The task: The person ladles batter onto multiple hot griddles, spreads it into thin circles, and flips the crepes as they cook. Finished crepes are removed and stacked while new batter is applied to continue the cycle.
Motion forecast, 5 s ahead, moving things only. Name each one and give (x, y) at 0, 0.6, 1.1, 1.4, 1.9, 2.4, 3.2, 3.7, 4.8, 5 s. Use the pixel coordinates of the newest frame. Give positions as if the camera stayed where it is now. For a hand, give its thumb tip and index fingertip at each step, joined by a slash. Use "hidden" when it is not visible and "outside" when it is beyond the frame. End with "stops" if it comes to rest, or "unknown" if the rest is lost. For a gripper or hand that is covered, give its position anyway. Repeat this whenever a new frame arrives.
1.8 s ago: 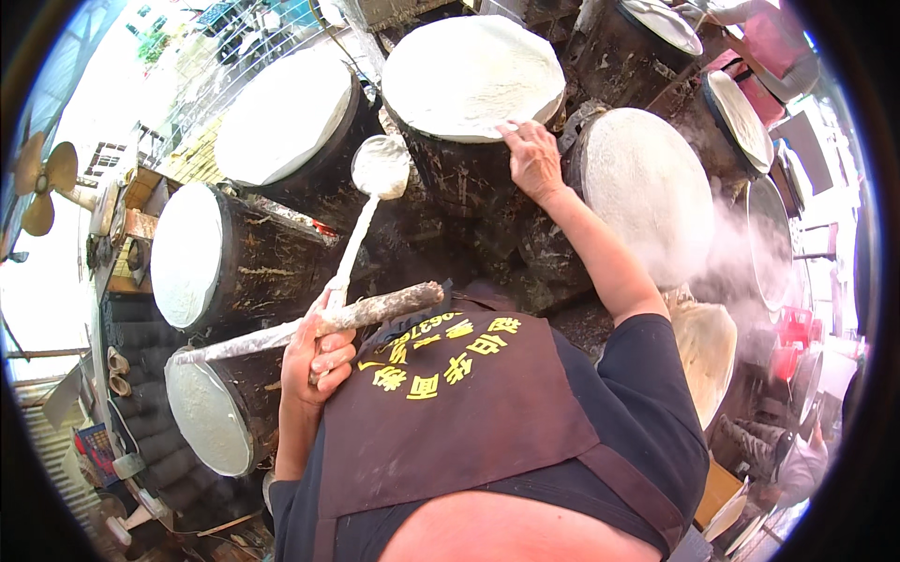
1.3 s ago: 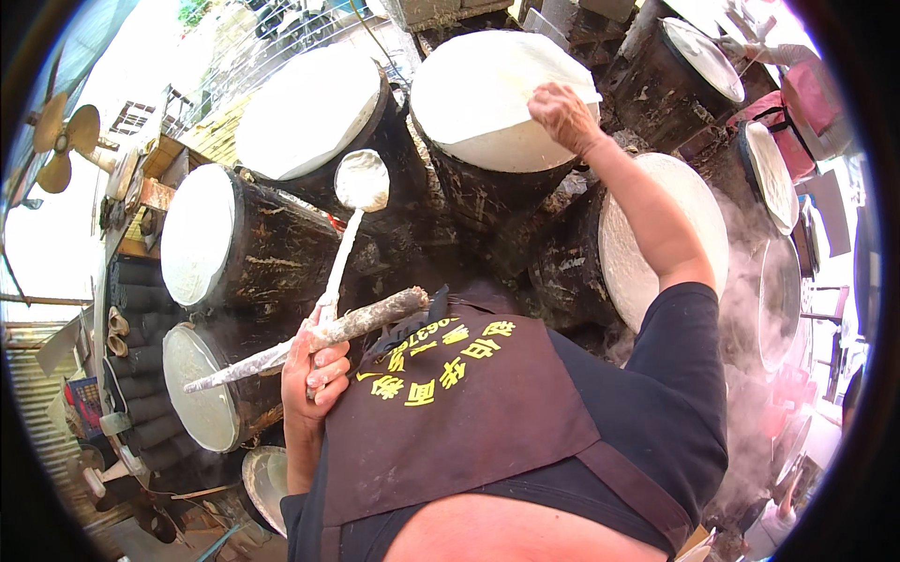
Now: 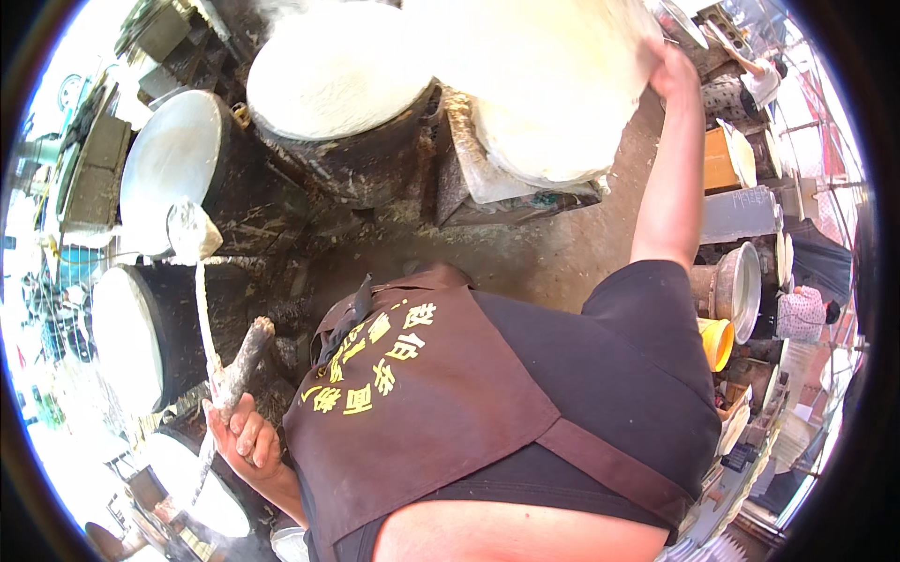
long-handled metal ladle: (201, 288) (215, 283) (176, 397) (180, 440) (178, 453) (175, 452) (173, 406) (161, 366) (131, 456) (107, 470)
wooden spreading stick: (228, 396) (246, 391) (224, 475) (241, 507) (243, 504) (241, 499) (224, 483) (226, 483) (164, 521) (91, 377)
large thin crepe: (541, 70) (540, 113) (305, 250) (305, 250) (305, 250) (305, 250) (305, 250) hidden hidden hidden
large thin crepe: (125, 339) (125, 339) (125, 339) (125, 339) (104, 335) (85, 350) (292, 140) (562, 97) (510, 80) (510, 80)
left hand: (205, 407)/(221, 387) (220, 409)/(251, 427) (211, 462)/(204, 433) (226, 497)/(219, 473) (230, 505)/(222, 482) (230, 502)/(220, 482) (205, 486)/(210, 472) (204, 500)/(233, 502) (165, 507)/(160, 487) (131, 504)/(118, 476)
right hand: (646, 34)/(637, 32) (608, 137)/(609, 138) (385, 68)/(374, 48) (173, 281)/(146, 289) (125, 301)/(125, 307) (55, 318)/(54, 315) (332, 35)/(335, 30) (646, 134)/(646, 129) (185, 479)/(155, 485) (134, 399)/(110, 373)

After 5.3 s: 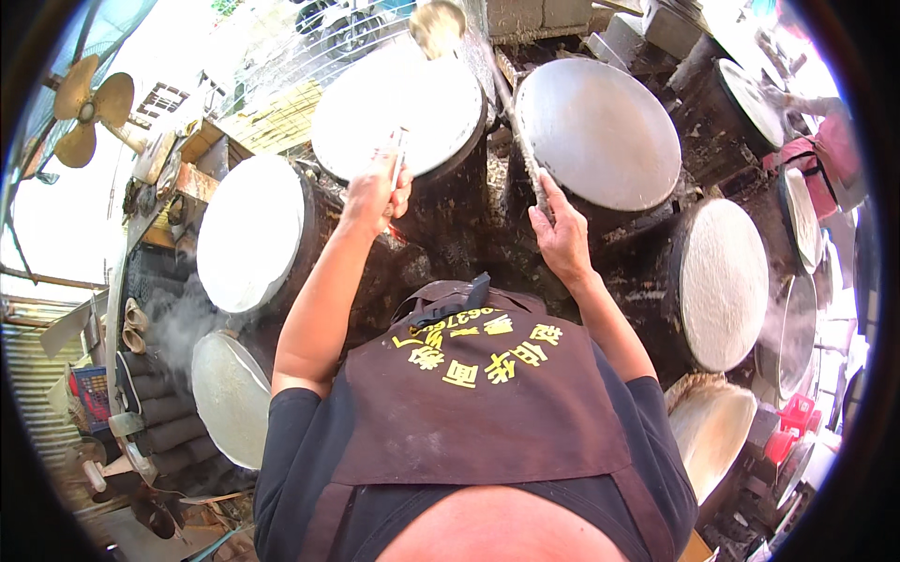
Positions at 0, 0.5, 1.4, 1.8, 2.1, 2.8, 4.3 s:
long-handled metal ladle: (415, 98) (400, 81) (221, 170) (164, 214) (158, 217) (155, 221) (176, 238)
wooden spreading stick: (520, 138) (479, 116) (455, 111) (458, 94) (407, 98) (422, 100) (432, 92)
left hand: (390, 146)/(402, 165) (368, 119)/(361, 113) (214, 289)/(236, 254) (195, 333)/(207, 293) (190, 340)/(200, 299) (189, 342)/(198, 303) (222, 358)/(249, 359)
right hand: (535, 210)/(543, 175) (514, 192)/(514, 161) (461, 140)/(458, 119) (463, 118)/(455, 97) (438, 120)/(419, 100) (443, 118)/(431, 101) (451, 98)/(433, 90)

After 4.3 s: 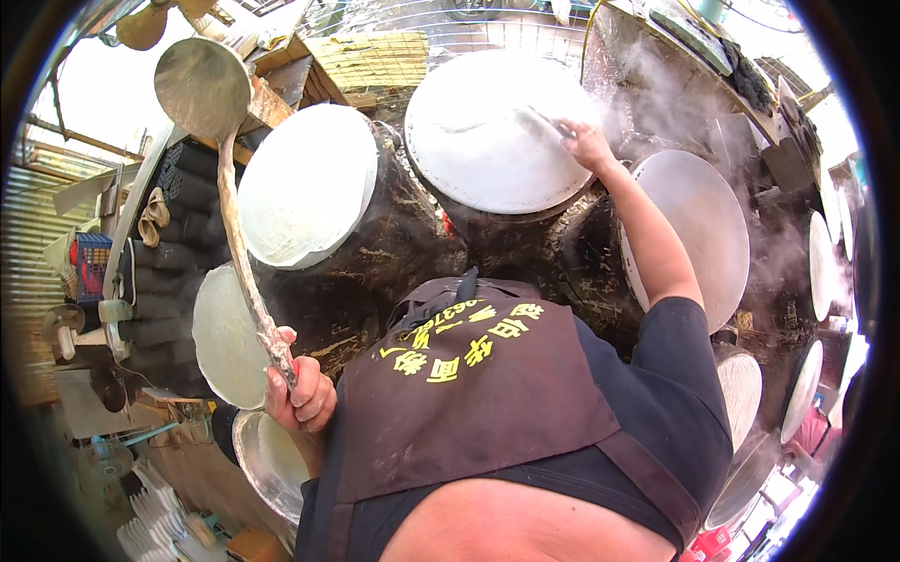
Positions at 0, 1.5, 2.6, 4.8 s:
long-handled metal ladle: (232, 225) (259, 236) (226, 273) (350, 228)
wooden spreading stick: (548, 124) (545, 160) (538, 238) (568, 155)
left hand: (263, 366)/(292, 377) (281, 377)/(320, 388) (233, 382)/(255, 343) (302, 394)/(338, 345)
right hand: (565, 140)/(550, 122) (618, 164)/(599, 153) (536, 285)/(541, 260) (574, 193)/(578, 168)

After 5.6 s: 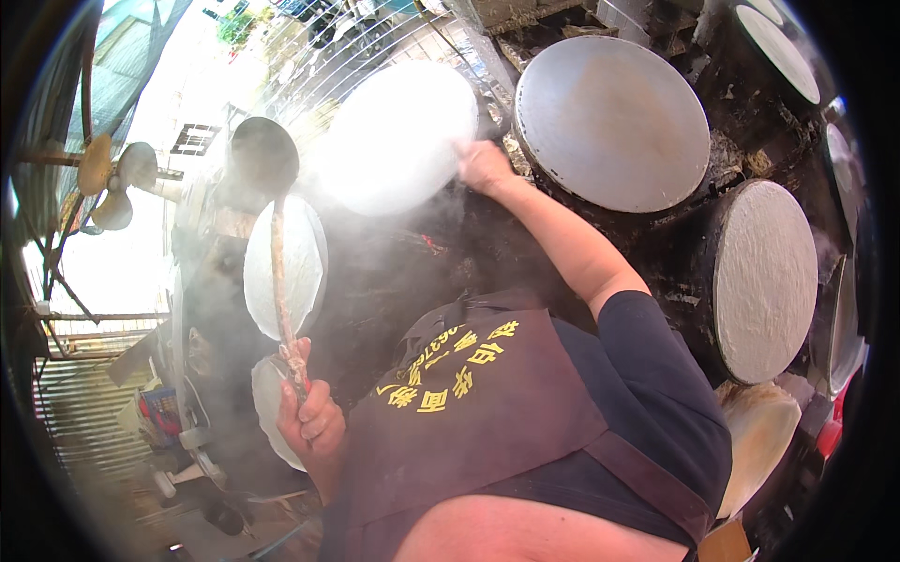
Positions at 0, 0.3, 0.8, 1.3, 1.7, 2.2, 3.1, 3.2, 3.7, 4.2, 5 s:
long-handled metal ladle: (278, 260) (305, 263) (333, 209) (365, 196) (324, 254) (336, 290) (293, 500) (302, 510) (324, 534) (380, 501) (441, 515)
wooden spreading stick: (450, 140) (431, 147) (432, 174) (410, 205) (425, 183) (452, 188) (308, 357) (313, 359) (381, 388) (374, 389) (375, 447)
left hand: (283, 384)/(303, 341) (299, 366)/(321, 330) (334, 251)/(343, 242) (405, 208)/(409, 215) (318, 321)/(341, 289) (348, 348)/(359, 324) (329, 530)/(320, 509) (342, 539)/(332, 518) (362, 561)/(353, 540) (419, 513)/(414, 510) (465, 543)/(453, 533)
right hand: (464, 161)/(450, 144) (451, 165)/(435, 153) (473, 210)/(455, 184) (451, 257)/(440, 226) (486, 221)/(463, 196) (488, 220)/(466, 191) (388, 351)/(351, 350) (395, 347)/(361, 352) (464, 333)/(431, 356) (481, 380)/(446, 378) (433, 444)/(403, 445)

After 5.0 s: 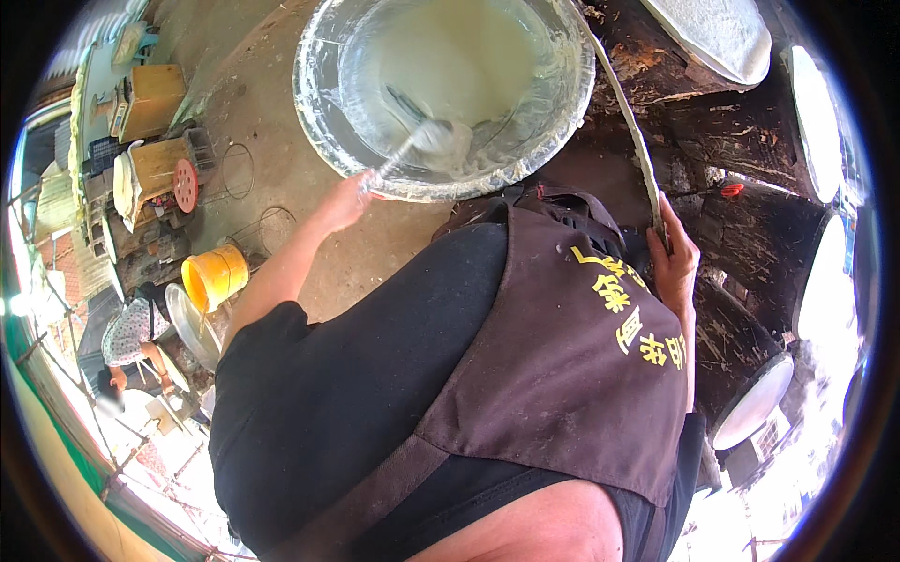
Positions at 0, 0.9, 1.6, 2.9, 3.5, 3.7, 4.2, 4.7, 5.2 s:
long-handled metal ladle: (404, 148) (408, 147) (412, 145) (436, 103) (467, 65) (514, 53) (795, 278) (763, 453) (752, 451)
wooden spreading stick: (633, 133) (539, 126) (523, 163) (572, 86) (559, 121) (604, 120) (753, 281) (715, 464) (703, 460)
left hand: (361, 191)/(369, 167) (369, 185)/(382, 164) (385, 168)/(400, 155) (401, 172)/(412, 147) (421, 121)/(436, 98) (464, 116)/(478, 89) (764, 278)/(770, 264) (760, 441)/(757, 440) (757, 424)/(757, 431)
right hand: (654, 232)/(661, 197) (587, 158)/(584, 166) (567, 179)/(559, 182) (620, 197)/(610, 154) (603, 203)/(600, 168) (619, 215)/(628, 179) (692, 350)/(711, 341) (670, 471)/(681, 474) (671, 454)/(680, 463)

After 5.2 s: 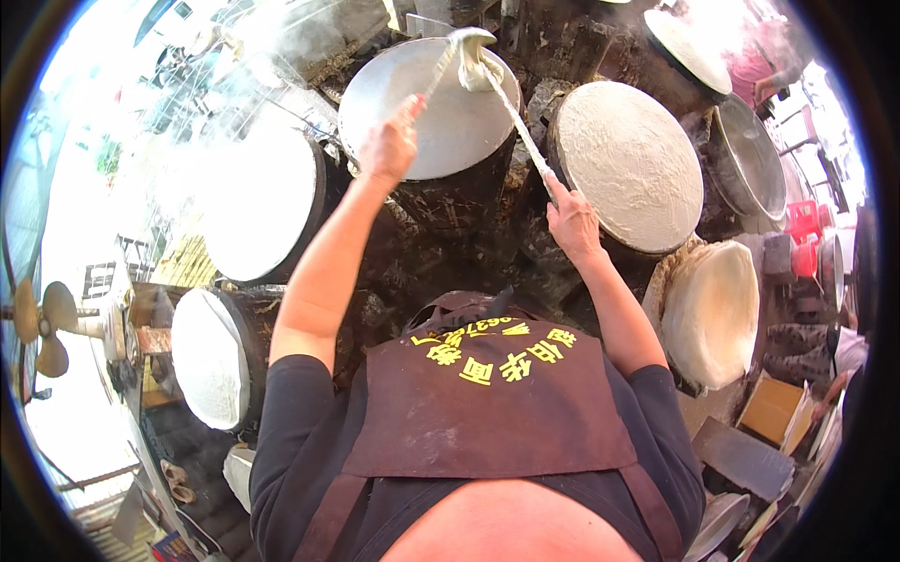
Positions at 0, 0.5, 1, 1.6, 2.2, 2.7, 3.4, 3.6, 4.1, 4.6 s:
long-handled metal ladle: (439, 73) (343, 19) (293, 116) (195, 181) (183, 178) (199, 165) (188, 187) (182, 209) (179, 210) (236, 160)
wooden spreading stick: (520, 129) (497, 119) (485, 90) (491, 64) (431, 53) (416, 72) (432, 54) (415, 83) (441, 62) (433, 53)
left hand: (411, 123)/(416, 101) (341, 76)/(336, 53) (257, 237)/(286, 205) (210, 319)/(223, 278) (216, 338)/(227, 288) (238, 342)/(247, 288) (241, 360)/(249, 299) (246, 374)/(250, 312) (253, 374)/(253, 311) (277, 318)/(312, 260)
right hand: (552, 203)/(552, 171) (520, 191)/(518, 160) (496, 154)/(499, 125) (493, 117)/(494, 91) (474, 109)/(462, 88) (475, 105)/(457, 88) (483, 82)/(463, 64) (488, 91)/(461, 79) (494, 72)/(473, 62) (513, 54)/(492, 47)

